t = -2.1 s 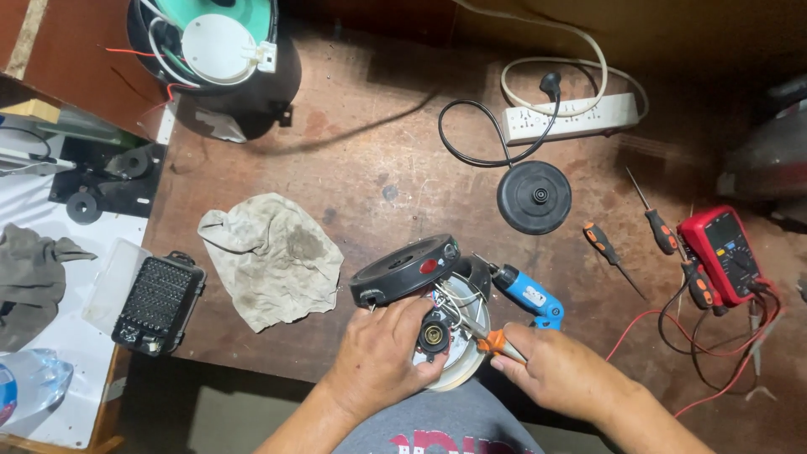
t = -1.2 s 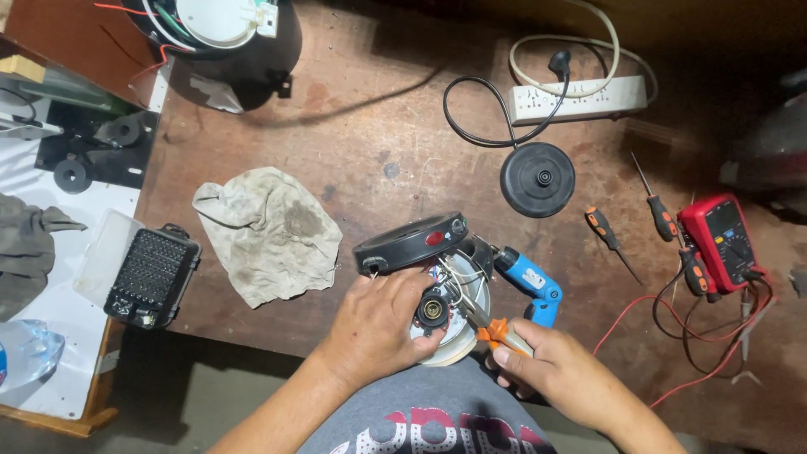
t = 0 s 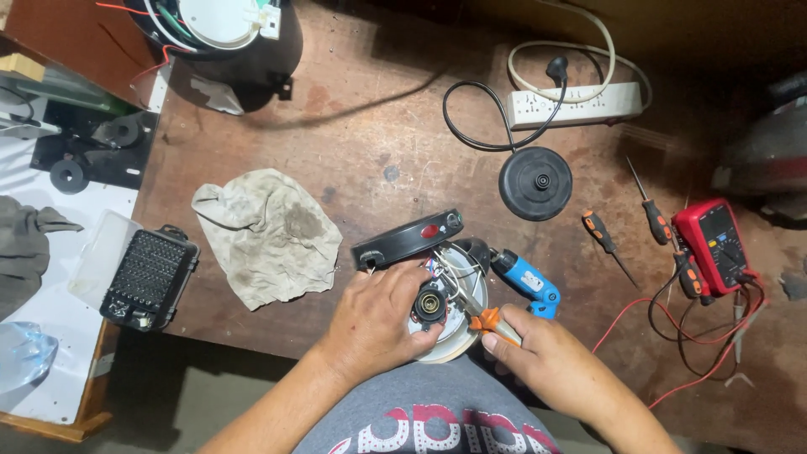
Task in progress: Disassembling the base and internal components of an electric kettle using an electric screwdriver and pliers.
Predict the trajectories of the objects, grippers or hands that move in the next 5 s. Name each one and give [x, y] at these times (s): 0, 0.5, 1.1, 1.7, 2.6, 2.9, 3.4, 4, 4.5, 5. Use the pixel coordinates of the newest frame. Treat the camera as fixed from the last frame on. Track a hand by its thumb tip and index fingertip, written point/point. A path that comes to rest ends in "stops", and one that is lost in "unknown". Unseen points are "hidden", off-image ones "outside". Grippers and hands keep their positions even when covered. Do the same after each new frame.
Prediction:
orange-handled needle-nose pliers: [488, 319] [494, 315] [494, 320] [500, 318] [494, 308] [496, 332] [496, 313] [503, 315] [512, 337] [516, 319]
left hand: [438, 325]/[427, 275] [438, 325]/[429, 276] [437, 326]/[431, 276] [437, 327]/[431, 277] [432, 323]/[426, 278] [436, 327]/[430, 286] [434, 325]/[426, 283] [433, 330]/[424, 287] [437, 334]/[431, 291] [444, 330]/[435, 293]
right hand: [486, 339]/[507, 352] [492, 335]/[505, 351] [492, 340]/[505, 353] [493, 338]/[517, 340] [525, 340]/[523, 329] [508, 337]/[501, 351] [519, 344]/[525, 335] [535, 355]/[533, 341] [535, 359]/[543, 348] [523, 348]/[537, 338]

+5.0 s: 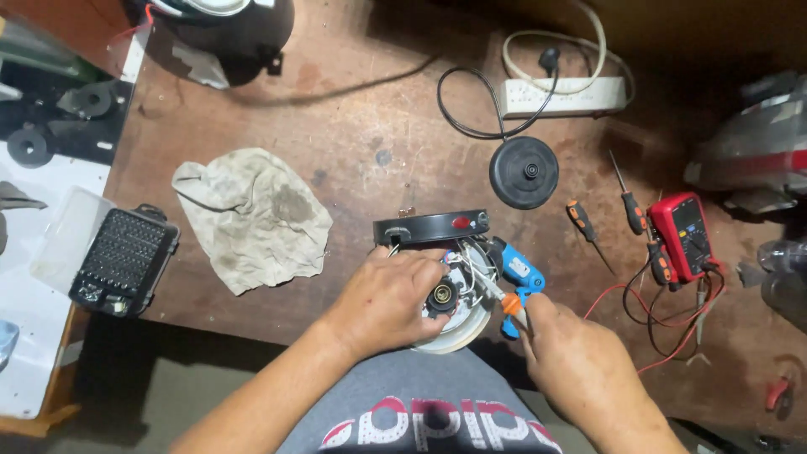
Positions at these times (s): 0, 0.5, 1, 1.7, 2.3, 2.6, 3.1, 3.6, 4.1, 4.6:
orange-handled needle-nose pliers: [511, 304] [517, 322] [512, 317] [496, 318] [486, 316] [480, 321] [519, 327] [519, 328] [505, 321] [488, 259]
left hand: [445, 314]/[436, 278] [444, 321]/[452, 263] [449, 325]/[457, 251] [445, 327]/[452, 256] [446, 320]/[451, 247] [447, 317]/[450, 248] [434, 313]/[431, 247] [448, 332]/[436, 254] [444, 311]/[434, 254] [444, 311]/[437, 255]
right hand: [518, 331]/[531, 322] [517, 338]/[504, 335] [515, 336]/[518, 350] [501, 347]/[517, 344] [478, 341]/[497, 341] [475, 334]/[489, 341] [516, 352]/[515, 347] [517, 348]/[506, 343] [505, 340]/[513, 355] [485, 281]/[486, 263]

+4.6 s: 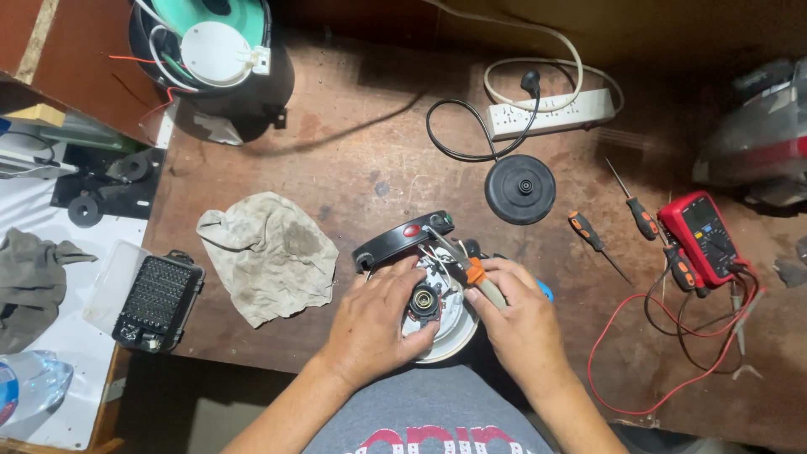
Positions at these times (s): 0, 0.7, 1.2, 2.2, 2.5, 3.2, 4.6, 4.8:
steel electric kettle with wired black bottom cover: [430, 295] [439, 295] [463, 306] [453, 308] [447, 309] [443, 302] [455, 294] [453, 293]
orange-handled needle-nose pliers: [474, 272] [507, 347] [508, 360] [511, 355] [512, 354] [513, 341] [491, 343] [506, 345]
left hand: [434, 326]/[423, 272] [453, 323]/[426, 273] [479, 346]/[448, 287] [466, 356]/[441, 284] [440, 350]/[435, 277] [410, 301]/[415, 300] [466, 326]/[454, 285] [469, 330]/[451, 281]
right hand: [472, 294]/[473, 276] [511, 368]/[505, 369] [508, 376]/[500, 378] [525, 360]/[500, 369] [525, 357]/[498, 364] [526, 346]/[507, 353] [485, 369]/[509, 373] [500, 372]/[518, 378]

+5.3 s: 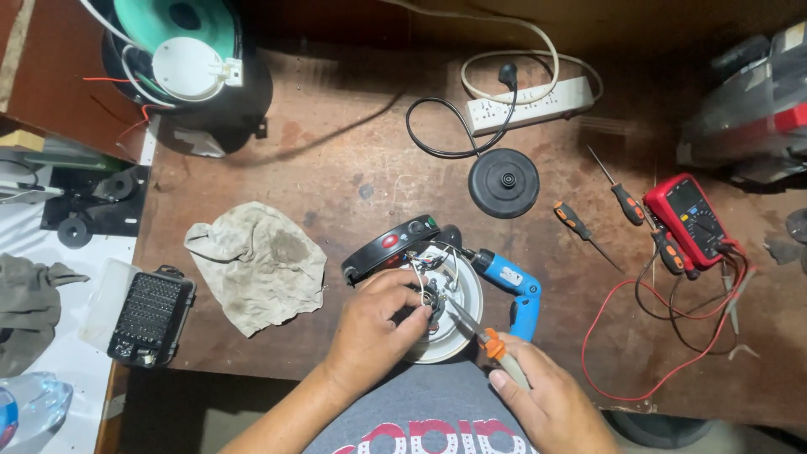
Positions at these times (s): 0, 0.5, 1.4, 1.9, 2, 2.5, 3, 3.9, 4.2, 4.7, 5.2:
steel electric kettle with wired black bottom cover: [431, 296] [424, 295] [427, 308] [428, 306] [427, 306] [420, 307] [419, 304] [369, 289] [351, 284] [332, 264] [335, 263]
orange-handled needle-nose pliers: [492, 343] [492, 274] [490, 282] [489, 284] [489, 286] [486, 284] [485, 291] [445, 298] [439, 283] [406, 261] [475, 227]
left hand: [427, 307]/[423, 311] [413, 324]/[409, 326] [426, 362]/[413, 362] [409, 367]/[394, 373] [407, 371]/[390, 374] [369, 337]/[349, 354] [381, 287]/[348, 283] [335, 248]/[350, 204] [314, 246]/[329, 212] [306, 213]/[315, 178] [344, 258]/[330, 222]
right hand: [496, 371]/[488, 339] [470, 301]/[484, 294] [475, 303]/[481, 307] [473, 305]/[480, 311] [473, 307]/[479, 312] [471, 310]/[479, 313] [467, 319]/[474, 316] [420, 331]/[441, 327] [419, 309]/[429, 305] [389, 290]/[399, 283] [449, 277]/[458, 261]

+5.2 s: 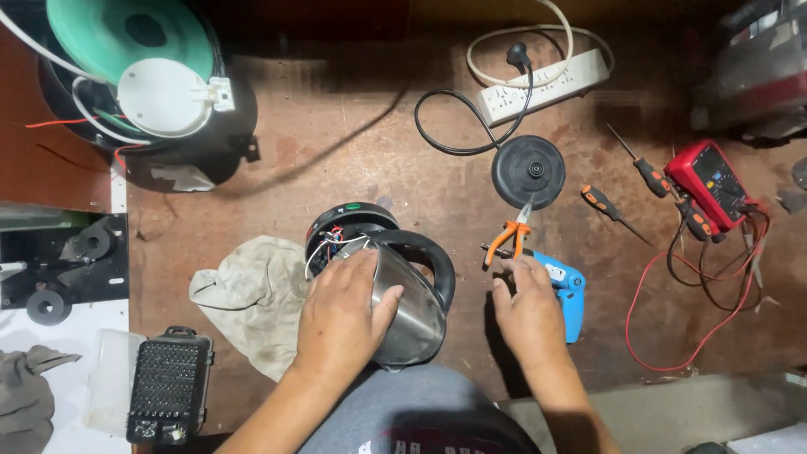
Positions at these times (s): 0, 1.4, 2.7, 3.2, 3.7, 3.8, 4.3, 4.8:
steel electric kettle with wired black bottom cover: [388, 300] [368, 326] [311, 352] [324, 327] [322, 329] [316, 332] [311, 332] [307, 332]
blue electric screwdriver: [561, 279] [560, 303] [500, 268] [537, 284] [483, 287] [475, 296] [517, 291] [513, 295]
left hand: [398, 292]/[373, 254] [368, 301]/[365, 282] [380, 359]/[393, 373] [403, 350]/[411, 360] [387, 355]/[393, 374] [388, 353]/[396, 371] [381, 352]/[390, 371] [377, 356]/[391, 370]
right hand: [495, 285]/[499, 265] [563, 336]/[568, 320] [531, 324]/[518, 243] [567, 292]/[546, 249] [505, 341]/[489, 248] [511, 353]/[481, 252] [568, 348]/[529, 257] [560, 360]/[527, 264]

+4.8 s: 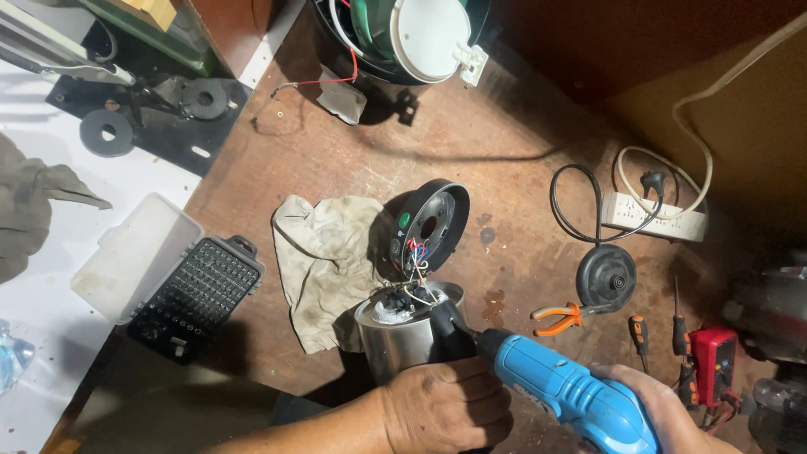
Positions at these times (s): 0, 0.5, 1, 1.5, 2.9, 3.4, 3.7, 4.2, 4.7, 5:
steel electric kettle with wired black bottom cover: [412, 334] [412, 336] [416, 335] [417, 335] [423, 335] [426, 341] [434, 350] [443, 346] [444, 354] [445, 369]
blue electric screwdriver: [567, 385] [564, 389] [581, 388] [579, 378] [588, 379] [595, 354] [546, 352] [607, 449] stops
left hand: [499, 405]/[497, 422] [500, 404]/[500, 423] [503, 405]/[506, 419] [503, 407]/[506, 417] [513, 408]/[514, 415] [515, 396]/[509, 408] [520, 395]/[517, 405] [530, 385]/[516, 396] [538, 386]/[544, 376] [474, 350]/[506, 323]
right hand: outside/[600, 367] outside/[594, 371] [609, 372]/[601, 372] [579, 449]/[612, 357] [593, 447]/[626, 357] [603, 389]/[617, 350] [552, 367]/[549, 366] [487, 296]/[492, 309] [505, 291]/[507, 288] [507, 404]/[502, 372]

